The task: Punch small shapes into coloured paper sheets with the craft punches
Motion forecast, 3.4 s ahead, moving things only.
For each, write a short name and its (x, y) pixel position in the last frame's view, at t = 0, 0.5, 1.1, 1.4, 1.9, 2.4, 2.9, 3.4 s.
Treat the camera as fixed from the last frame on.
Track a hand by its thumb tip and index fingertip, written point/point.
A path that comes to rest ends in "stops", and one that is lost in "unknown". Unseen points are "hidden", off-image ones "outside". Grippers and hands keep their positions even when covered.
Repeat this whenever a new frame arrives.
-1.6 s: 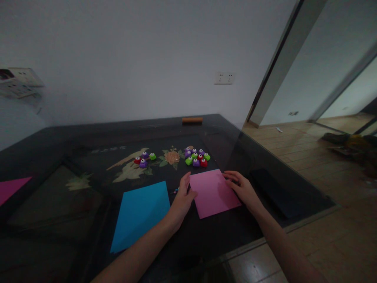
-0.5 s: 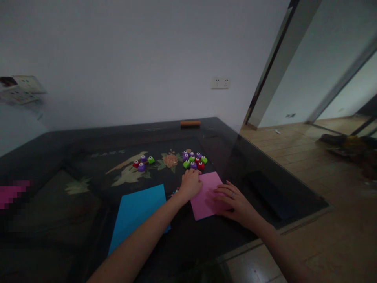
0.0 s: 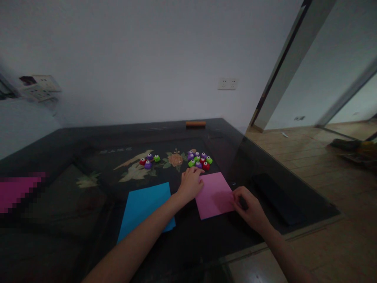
blue paper sheet: (146, 210) (146, 210) (145, 211) (147, 210) (148, 208) (147, 206) (143, 202) (142, 188)
left hand: (201, 181)/(205, 173) (129, 182)/(136, 177) (134, 208)/(136, 190) (136, 206)/(137, 189) (137, 204)/(138, 186) (133, 197)/(138, 182) (129, 186)/(129, 184) (131, 182)/(135, 183)
right hand: (232, 200)/(235, 203) (222, 193)/(223, 196) (157, 203)/(159, 181) (158, 203)/(160, 183) (158, 200)/(161, 181) (160, 198)/(161, 180) (162, 184)/(165, 174) (164, 180)/(166, 181)

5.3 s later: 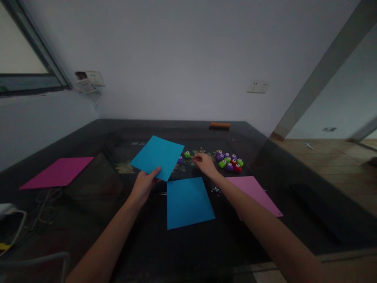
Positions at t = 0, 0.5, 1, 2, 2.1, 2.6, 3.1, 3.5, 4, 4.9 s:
blue paper sheet: (158, 157) (159, 157) (160, 157) (197, 167) (196, 169) (192, 167) (193, 167) (193, 168) (194, 168) (196, 172)
green craft punch: (187, 155) (187, 154) (194, 154) (227, 174) stops
left hand: (161, 168)/(159, 165) (161, 167)/(159, 165) (163, 167)/(160, 166) (199, 176)/(194, 182) (198, 177)/(193, 186) (194, 178)/(189, 188) (196, 178)/(190, 184) (195, 179)/(190, 186) (196, 180)/(189, 187) (194, 179)/(190, 178)

